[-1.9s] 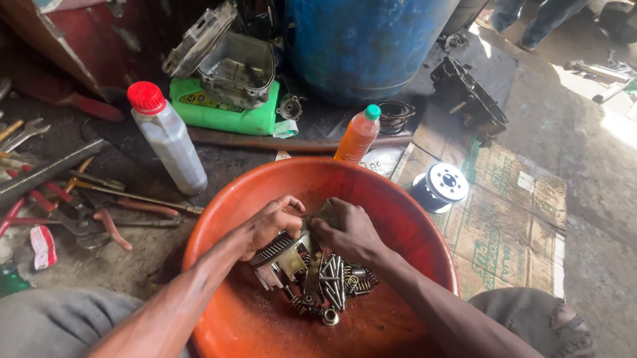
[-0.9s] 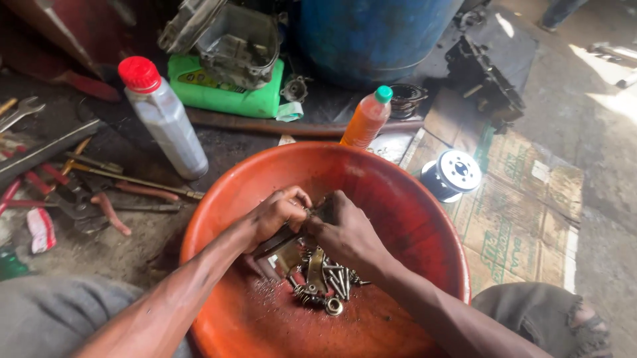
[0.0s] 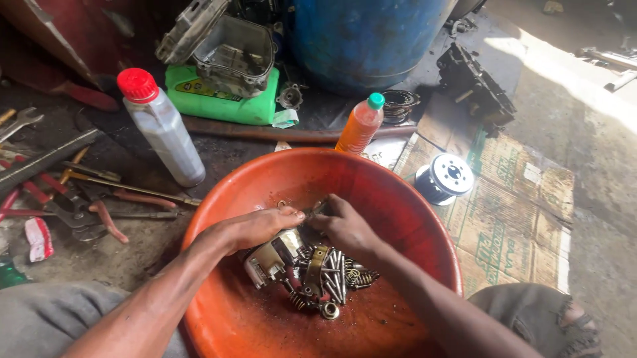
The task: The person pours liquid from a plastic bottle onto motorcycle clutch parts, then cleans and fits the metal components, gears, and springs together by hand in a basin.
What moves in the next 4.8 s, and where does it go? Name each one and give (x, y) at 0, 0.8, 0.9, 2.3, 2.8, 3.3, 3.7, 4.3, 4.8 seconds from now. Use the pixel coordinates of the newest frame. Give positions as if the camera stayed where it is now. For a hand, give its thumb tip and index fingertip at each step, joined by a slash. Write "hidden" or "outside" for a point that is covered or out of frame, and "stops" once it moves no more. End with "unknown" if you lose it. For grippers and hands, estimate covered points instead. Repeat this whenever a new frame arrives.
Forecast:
metal clutch basket with gear ring: (276, 255) (277, 262) (277, 267) (289, 229) (298, 239) (290, 252) (290, 249) (302, 244) (299, 245)
small dark cleaning rag: (317, 214) (318, 229) hidden hidden (332, 202) (303, 218) (305, 207) (329, 216) (328, 217)
left hand: (300, 216)/(307, 223) (289, 237)/(308, 229) (275, 241)/(304, 224) (287, 257)/(301, 197) (286, 283)/(307, 206) (299, 284)/(310, 214) (307, 272)/(301, 215) (297, 284)/(313, 206) (311, 237)/(315, 213)
right hand: (312, 216)/(313, 210) (318, 234)/(319, 221) (323, 228)/(322, 223) (327, 231)/(322, 227) (328, 206)/(332, 206) (300, 218)/(308, 215) (302, 214)/(320, 205) (324, 207)/(330, 211) (327, 223)/(324, 215)

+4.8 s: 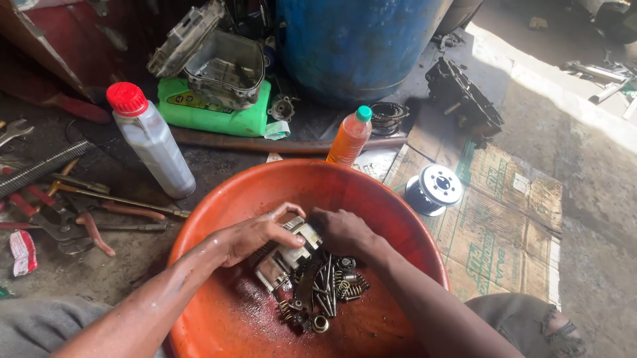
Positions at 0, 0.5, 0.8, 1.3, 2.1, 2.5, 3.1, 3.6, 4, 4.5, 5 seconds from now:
metal clutch basket with gear ring: (287, 254) (286, 239) (286, 241) (288, 246) (293, 243) (290, 246) (287, 246) (284, 260) (288, 246) (287, 247) (288, 261)
small dark cleaning rag: (317, 225) (325, 212) (308, 219) (318, 226) (331, 234) hidden hidden hidden hidden hidden (268, 226)
left hand: (298, 245)/(303, 222) (295, 268)/(288, 198) (298, 276)/(284, 189) (276, 281)/(284, 210) (269, 285)/(287, 212) (267, 282)/(291, 222) (263, 280)/(290, 219) (256, 266)/(288, 219) (258, 263)/(284, 225) (255, 262)/(278, 220) (251, 269)/(271, 232)
right hand: (316, 231)/(312, 223) (322, 204)/(314, 205) (311, 207)/(307, 205) (303, 244)/(308, 229) (324, 240)/(325, 235) (277, 270)/(286, 256) (285, 259)/(291, 246) (266, 250)/(278, 237) (265, 264)/(272, 247) (274, 269)/(284, 254) (268, 233)/(276, 226)

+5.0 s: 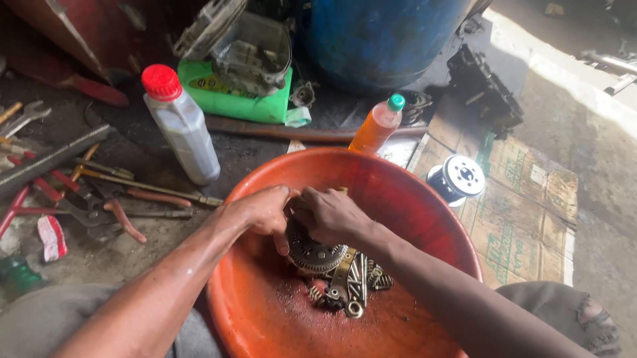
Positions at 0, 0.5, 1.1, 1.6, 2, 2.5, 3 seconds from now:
small dark cleaning rag: (298, 210) hidden hidden hidden (331, 254) (350, 247) (319, 216)
left hand: (282, 252)/(297, 216) (286, 251)/(302, 210) (282, 256)/(306, 213) (287, 249)/(306, 211) (300, 262)/(317, 204) (303, 267)/(311, 210) (305, 266)/(310, 210)
right hand: (298, 217)/(305, 210) (320, 209)/(326, 208) (296, 238)/(296, 223) (354, 264)/(336, 249) (333, 268)/(334, 252) (342, 240)/(351, 232) (323, 219)/(329, 206)

